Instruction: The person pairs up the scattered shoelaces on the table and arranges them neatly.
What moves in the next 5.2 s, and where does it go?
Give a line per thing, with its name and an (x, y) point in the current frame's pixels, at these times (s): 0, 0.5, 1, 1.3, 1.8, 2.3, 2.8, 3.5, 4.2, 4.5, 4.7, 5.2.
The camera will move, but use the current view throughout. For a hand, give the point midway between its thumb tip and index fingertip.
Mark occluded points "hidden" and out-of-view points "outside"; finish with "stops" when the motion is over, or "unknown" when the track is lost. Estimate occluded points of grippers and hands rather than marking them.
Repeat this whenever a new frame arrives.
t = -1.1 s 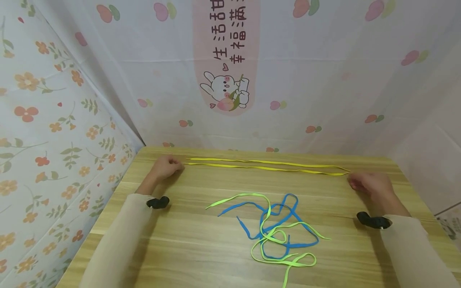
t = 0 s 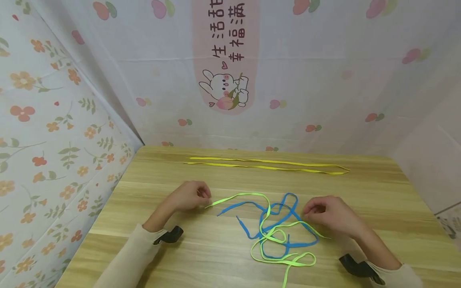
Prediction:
neon green shoelace: (268, 214) (268, 213) (268, 213) (269, 213) (268, 215) (273, 221) (273, 222) (273, 222) (274, 222) (274, 222) (275, 221) (274, 216)
left hand: (211, 201) (212, 205) (211, 205) (210, 204) (207, 203) (202, 200) (203, 203) (203, 203) (203, 203) (201, 202) (196, 200) (185, 199)
right hand: (308, 216) (289, 227) (279, 233) (283, 234) (297, 218) (303, 213) (304, 244) (302, 259) (317, 238) (325, 228) (334, 224) (360, 225)

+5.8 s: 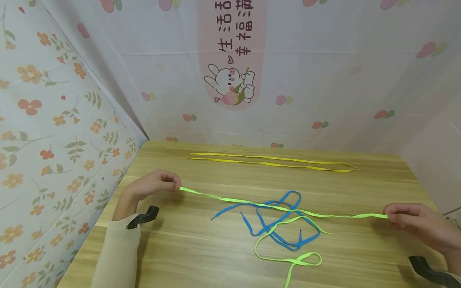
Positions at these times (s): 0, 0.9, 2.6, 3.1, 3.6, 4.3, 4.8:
neon green shoelace: (282, 209) (281, 192) (274, 169) stops
left hand: (179, 189) (175, 181) (183, 163) (186, 164) (186, 163) (188, 164) (179, 166)
right hand: (392, 219) (401, 209) (367, 178) unknown

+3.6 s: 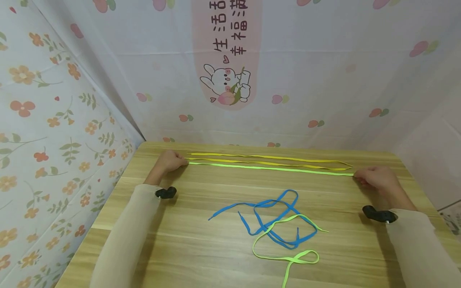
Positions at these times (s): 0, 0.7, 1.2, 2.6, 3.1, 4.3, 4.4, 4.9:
left hand: (183, 164) (185, 164) (176, 166) (269, 268) outside (258, 274) (257, 272) (240, 238)

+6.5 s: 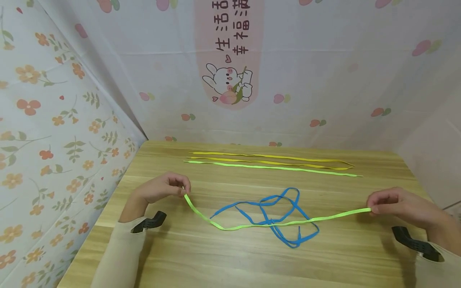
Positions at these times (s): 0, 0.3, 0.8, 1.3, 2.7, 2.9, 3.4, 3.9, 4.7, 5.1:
neon green shoelace: (270, 226) (273, 221) (272, 194) (273, 178) (275, 169) (274, 169) stops
left hand: (188, 196) (178, 190) (171, 181) (171, 169) (184, 159) (185, 161) (187, 162) (189, 163) stops
right hand: (376, 211) (383, 209) (385, 201) unknown

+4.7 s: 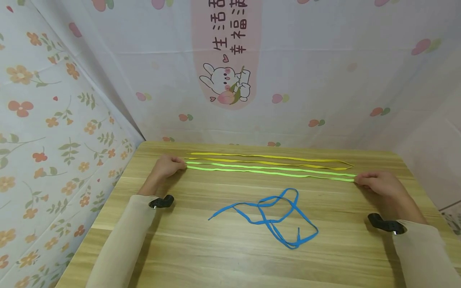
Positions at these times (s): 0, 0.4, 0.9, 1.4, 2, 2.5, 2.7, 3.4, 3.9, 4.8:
left hand: (186, 166) (185, 166) (181, 167) (179, 167) (178, 168) (192, 172) (203, 181) (218, 211) (215, 215) (202, 212)
right hand: (361, 179) (363, 179) (366, 180) (365, 182) (363, 184) (352, 181) (336, 184) (290, 214) (302, 234) (313, 238)

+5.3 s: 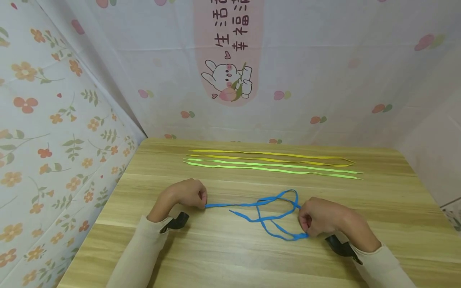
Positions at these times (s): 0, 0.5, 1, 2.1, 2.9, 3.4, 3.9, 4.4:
blue shoelace: (258, 208) (256, 208) (257, 211) (266, 209) (267, 209) (282, 202) (267, 207) (267, 207)
left hand: (203, 207) (201, 202) (200, 200) (201, 196) (248, 219) (283, 226) (269, 225) (250, 213)
right hand: (312, 234) (322, 219) (332, 215) (349, 206) (338, 210) (291, 220) (315, 221) (318, 230)

